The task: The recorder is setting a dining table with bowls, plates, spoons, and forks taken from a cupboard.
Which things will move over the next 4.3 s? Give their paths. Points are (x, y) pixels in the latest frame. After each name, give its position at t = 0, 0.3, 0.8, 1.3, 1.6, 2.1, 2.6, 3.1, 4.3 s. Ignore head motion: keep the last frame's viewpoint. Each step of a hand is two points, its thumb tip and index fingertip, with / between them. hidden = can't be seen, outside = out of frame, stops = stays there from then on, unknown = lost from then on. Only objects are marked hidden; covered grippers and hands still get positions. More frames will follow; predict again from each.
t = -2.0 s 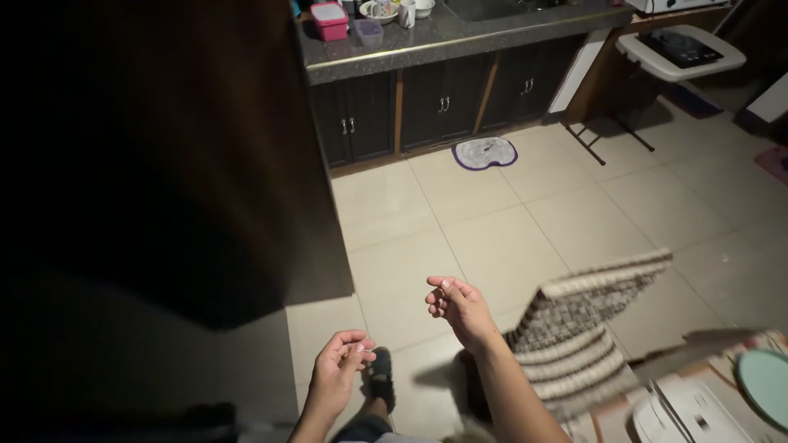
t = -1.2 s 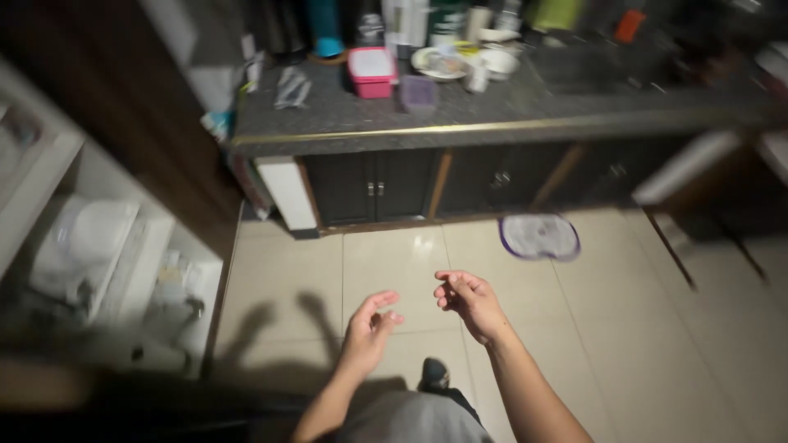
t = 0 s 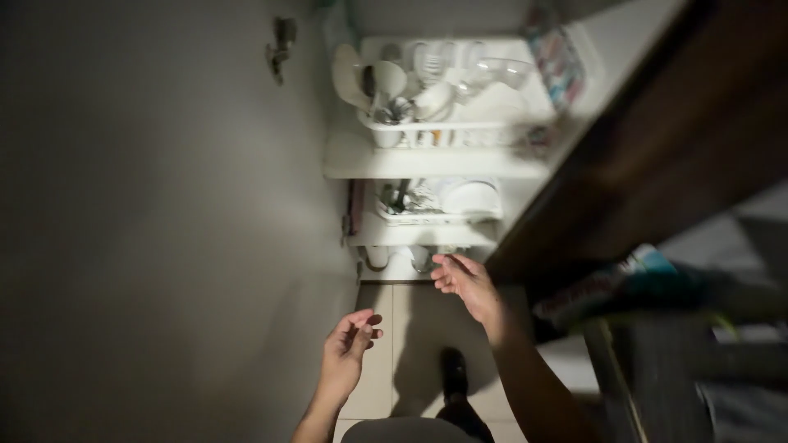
metal fork: hidden hidden hidden (373, 196) (347, 346) outside outside outside outside
left hand: (368, 325)/(372, 313) (388, 288)/(387, 280) (390, 293)/(389, 291) (374, 302)/(370, 298) (352, 364)/(339, 359) outside outside outside outside
right hand: (447, 259)/(435, 260) (422, 217)/(420, 217) (403, 217)/(407, 205) (373, 208)/(377, 205) (353, 322)/(359, 320) outside outside outside outside

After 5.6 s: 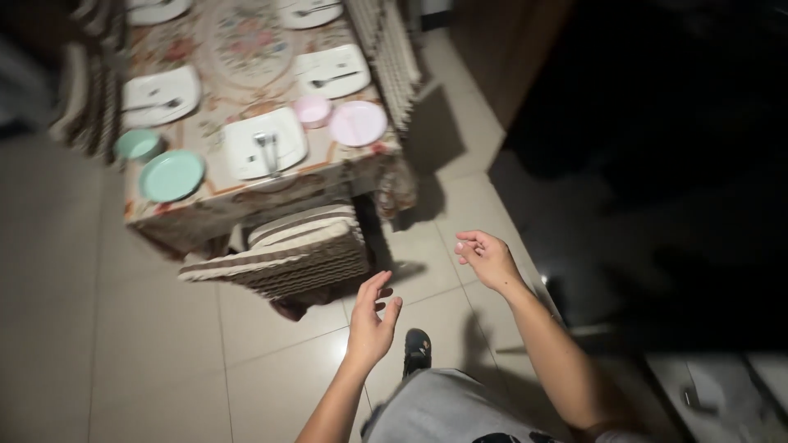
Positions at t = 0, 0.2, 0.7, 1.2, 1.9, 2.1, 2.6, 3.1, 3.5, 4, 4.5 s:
metal fork: hidden hidden hidden hidden hidden outside outside (470, 382) (417, 278) (379, 134) (353, 82)
left hand: (398, 301)/(390, 273) (446, 367)/(442, 336) outside outside outside outside outside outside (427, 326)/(423, 312) (357, 217)/(356, 211) (324, 144)/(323, 142)
right hand: (458, 246)/(457, 237) (511, 314)/(510, 302) (667, 433)/(661, 418) outside outside outside outside (488, 431)/(479, 425) (422, 295)/(417, 295) (390, 147)/(388, 139) (356, 82)/(358, 78)

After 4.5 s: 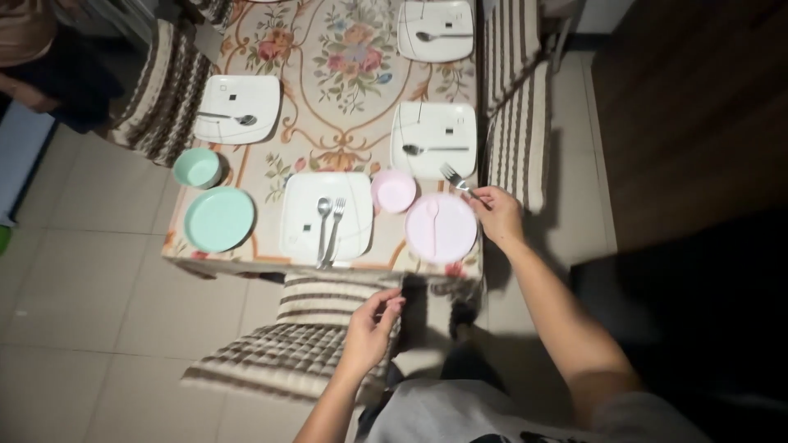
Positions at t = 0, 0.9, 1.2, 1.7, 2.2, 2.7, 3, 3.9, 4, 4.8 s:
metal fork: (464, 186) (422, 132) (437, 141) stops
left hand: (397, 305)/(397, 292) (437, 198)/(432, 198) (443, 204)/(438, 201) (457, 302)/(462, 291) outside outside outside outside outside outside
right hand: (469, 198)/(474, 190) (434, 137)/(432, 127) (469, 133)/(471, 124) (525, 252)/(524, 245) outside outside outside outside outside outside

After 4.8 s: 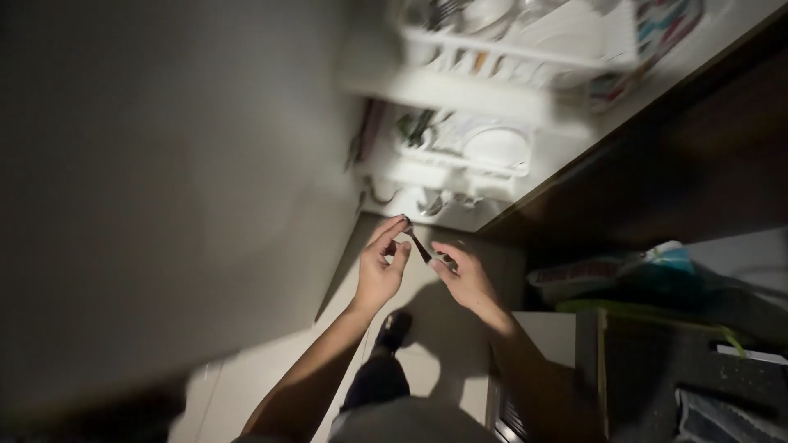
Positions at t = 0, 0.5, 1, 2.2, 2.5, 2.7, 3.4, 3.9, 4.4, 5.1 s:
metal fork: (420, 246) (289, 427) outside outside outside outside outside outside stops
left hand: (406, 243)/(405, 224) outside outside outside outside outside outside outside outside outside
right hand: (434, 261)/(435, 245) outside outside outside outside outside outside outside outside outside

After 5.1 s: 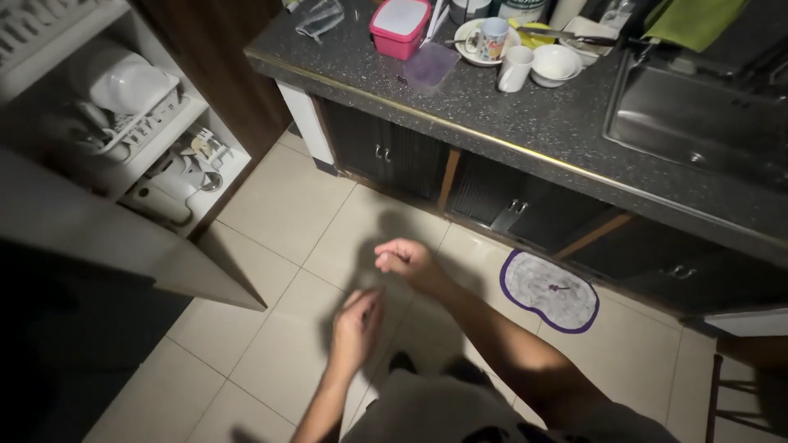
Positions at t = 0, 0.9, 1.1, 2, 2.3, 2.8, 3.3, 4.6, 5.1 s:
metal fork: hidden hidden hidden hidden hidden (129, 141) (203, 242) outside outside
left hand: (378, 305)/(381, 289) (210, 141)/(207, 138) (163, 148)/(161, 148) (72, 120)/(60, 121) (69, 128)/(65, 130) (103, 160)/(103, 165) (179, 252)/(176, 275) outside outside
right hand: (384, 258)/(377, 253) (215, 99)/(214, 106) (174, 103)/(175, 110) (146, 109)/(151, 117) (151, 110)/(155, 117) (163, 127)/(157, 129) (202, 215)/(217, 218) outside outside

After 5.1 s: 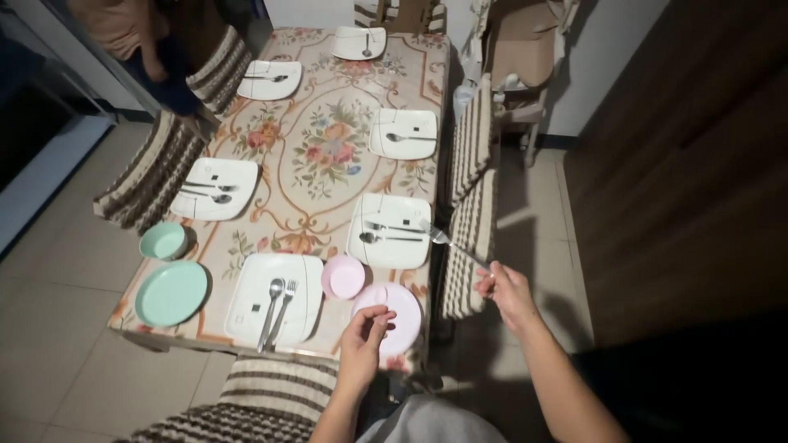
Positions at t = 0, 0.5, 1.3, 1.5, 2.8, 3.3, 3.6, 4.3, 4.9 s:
metal fork: (458, 249) (451, 162) (408, 128) (406, 128) (413, 133) (413, 133) (413, 133) hidden hidden
left hand: (383, 318)/(386, 311) (394, 232)/(396, 231) (430, 193)/(429, 195) (430, 195)/(429, 196) (382, 335)/(390, 331) outside outside outside unknown
right hand: (495, 261)/(485, 277) (465, 172)/(459, 171) (424, 131)/(424, 128) (423, 132)/(423, 130) (422, 283)/(420, 276) outside outside unknown

